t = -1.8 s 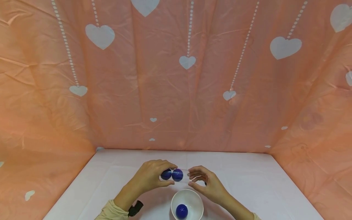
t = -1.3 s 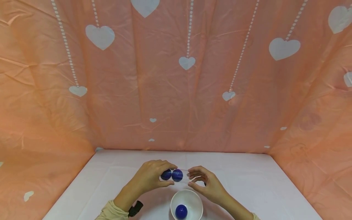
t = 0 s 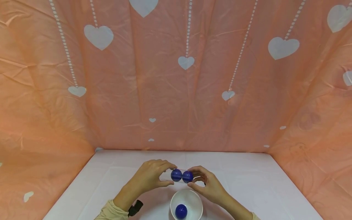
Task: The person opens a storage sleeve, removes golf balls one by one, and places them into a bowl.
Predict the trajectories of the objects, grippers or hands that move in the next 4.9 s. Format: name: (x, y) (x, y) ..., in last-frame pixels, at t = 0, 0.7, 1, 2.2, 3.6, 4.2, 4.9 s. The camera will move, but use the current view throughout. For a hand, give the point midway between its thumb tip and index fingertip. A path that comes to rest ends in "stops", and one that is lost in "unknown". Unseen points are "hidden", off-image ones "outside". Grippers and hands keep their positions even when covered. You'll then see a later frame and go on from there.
blue golf ball: (188, 177) (189, 176) (189, 177) (194, 184) (194, 197) (188, 204) (188, 204)
right hand: (185, 178) (186, 178) (187, 178) (192, 186) (192, 198) (193, 199) (192, 195)

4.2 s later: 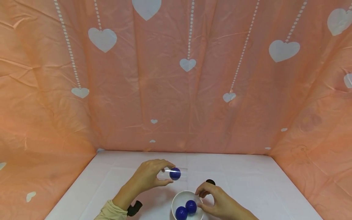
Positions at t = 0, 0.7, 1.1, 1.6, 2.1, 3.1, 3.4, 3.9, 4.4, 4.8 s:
blue golf ball: (175, 174) (174, 174) (175, 174) (176, 174) (177, 175) (179, 176) (179, 176) (179, 176) (186, 177) (190, 177)
right hand: (194, 200) (194, 196) (192, 191) (190, 183) (189, 180) stops

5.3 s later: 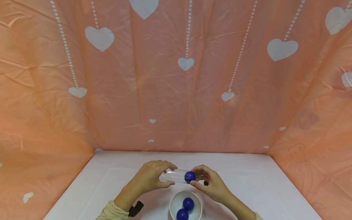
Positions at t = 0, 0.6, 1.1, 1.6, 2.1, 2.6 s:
clear plastic tube: (174, 176) (172, 175) (170, 173) (168, 171) stops
blue golf ball: (190, 177) (190, 178) (190, 184) (188, 190) (185, 196) (182, 198)
left hand: (173, 176) (171, 175) (170, 174) (167, 172) stops
right hand: (189, 178) (189, 179) (189, 185) (186, 190) (183, 196) (180, 199)

